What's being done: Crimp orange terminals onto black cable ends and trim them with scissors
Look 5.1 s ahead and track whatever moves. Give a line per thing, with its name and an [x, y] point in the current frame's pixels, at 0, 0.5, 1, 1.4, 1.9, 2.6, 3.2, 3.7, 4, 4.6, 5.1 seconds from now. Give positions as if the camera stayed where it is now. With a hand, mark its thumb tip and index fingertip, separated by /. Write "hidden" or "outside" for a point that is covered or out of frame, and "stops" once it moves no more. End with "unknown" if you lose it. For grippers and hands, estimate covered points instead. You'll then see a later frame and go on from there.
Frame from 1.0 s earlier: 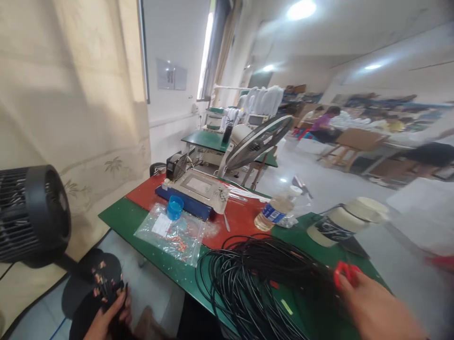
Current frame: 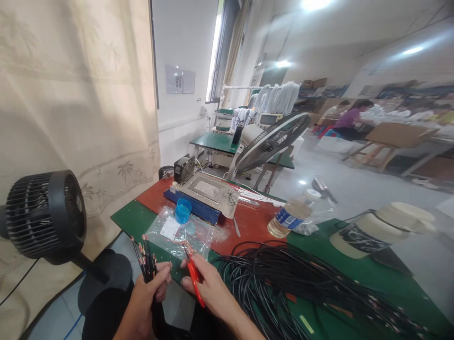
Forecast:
red-handled scissors: [194, 275] [199, 286] [204, 268] [195, 267] [193, 271] [190, 277] [189, 280] [189, 282] [190, 284] stops
bundle of black cables with orange terminals: [149, 270] [162, 259] [164, 258] [158, 266] [158, 271] [157, 272] [156, 274] [157, 275] [157, 275] stops
left hand: [170, 265]/[171, 268] [184, 258]/[181, 258] [183, 259]/[183, 256] [178, 268]/[180, 270] [177, 270]/[177, 286] [174, 270]/[175, 288] [173, 270]/[176, 286] [174, 270]/[177, 289] [174, 270]/[177, 287] [175, 272]/[178, 288] [177, 277]/[178, 292]
right hand: [181, 278]/[181, 271] [189, 280]/[203, 291] [192, 264]/[200, 276] [182, 261]/[185, 273] [181, 263]/[184, 278] [178, 263]/[180, 282] [176, 268]/[176, 286] [179, 269]/[177, 287] [178, 275]/[178, 287] [181, 267]/[178, 288] [181, 272]/[180, 291]

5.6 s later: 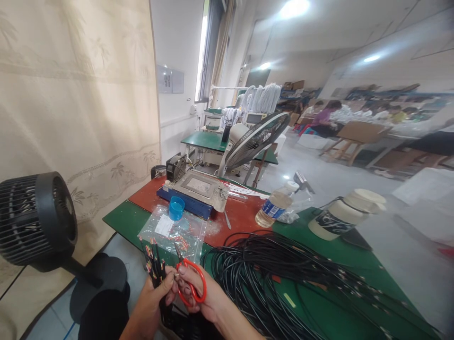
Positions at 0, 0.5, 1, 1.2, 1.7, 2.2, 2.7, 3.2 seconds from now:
red-handled scissors: [189, 278] [190, 280] [190, 276] [189, 276] [189, 275] [190, 276] [189, 274] [176, 297]
left hand: [173, 271]/[174, 284] [174, 274]/[175, 286] [174, 268]/[177, 282] [174, 267]/[178, 276] [176, 267]/[178, 278] [175, 271]/[177, 282] [175, 270]/[178, 272] [171, 267]/[170, 266]
right hand: [178, 264]/[179, 283] [177, 267]/[179, 287] [180, 262]/[178, 281] [178, 266]/[179, 282] [179, 262]/[178, 281] [179, 262]/[179, 281] [175, 264]/[179, 280] [175, 292]/[168, 287]

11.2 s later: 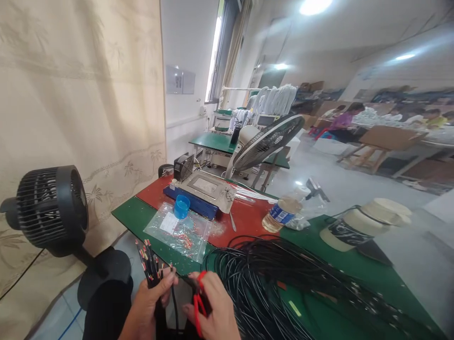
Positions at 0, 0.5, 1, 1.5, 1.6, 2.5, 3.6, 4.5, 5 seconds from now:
red-handled scissors: [198, 298] [201, 312] [203, 314] [202, 317] [202, 317] [200, 314] [197, 319] stops
left hand: [173, 271]/[177, 281] [181, 274]/[180, 285] [180, 275]/[180, 285] [180, 276]/[179, 281] [181, 277]/[179, 281] [180, 276]/[174, 273] stops
right hand: [188, 299]/[186, 283] [191, 307]/[180, 323] [192, 302]/[185, 327] [194, 303]/[177, 327] [193, 304]/[177, 328] [192, 301]/[176, 330] [188, 302]/[173, 327] [184, 307]/[171, 331] [188, 300]/[172, 326]

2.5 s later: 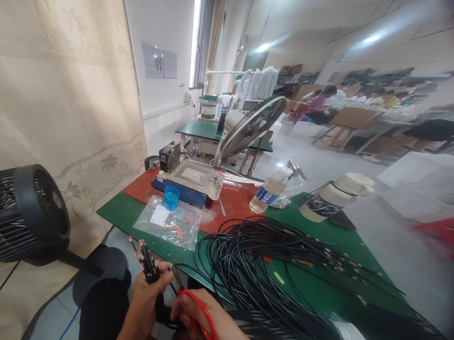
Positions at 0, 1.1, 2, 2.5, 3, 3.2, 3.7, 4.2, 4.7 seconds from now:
red-handled scissors: [193, 304] [191, 308] [189, 308] [190, 306] [198, 283] [198, 283] [197, 284] [199, 283] [200, 281]
bundle of black cables with orange terminals: [150, 270] [151, 270] [149, 273] [149, 271] [157, 274] stops
left hand: [172, 269]/[166, 267] [172, 270]/[167, 266] [170, 270]/[165, 272] [170, 270]/[165, 269] [182, 278]/[173, 279] [183, 282]/[173, 282] [182, 285]/[172, 282] [181, 281]/[171, 280] [180, 281]/[179, 279]
right hand: [184, 294]/[171, 323] [181, 294]/[168, 319] [177, 300]/[166, 323] [181, 293]/[166, 319] [178, 275]/[180, 279] [180, 272]/[183, 282] [179, 277]/[183, 283] [182, 277]/[181, 281] [183, 275]/[188, 284]

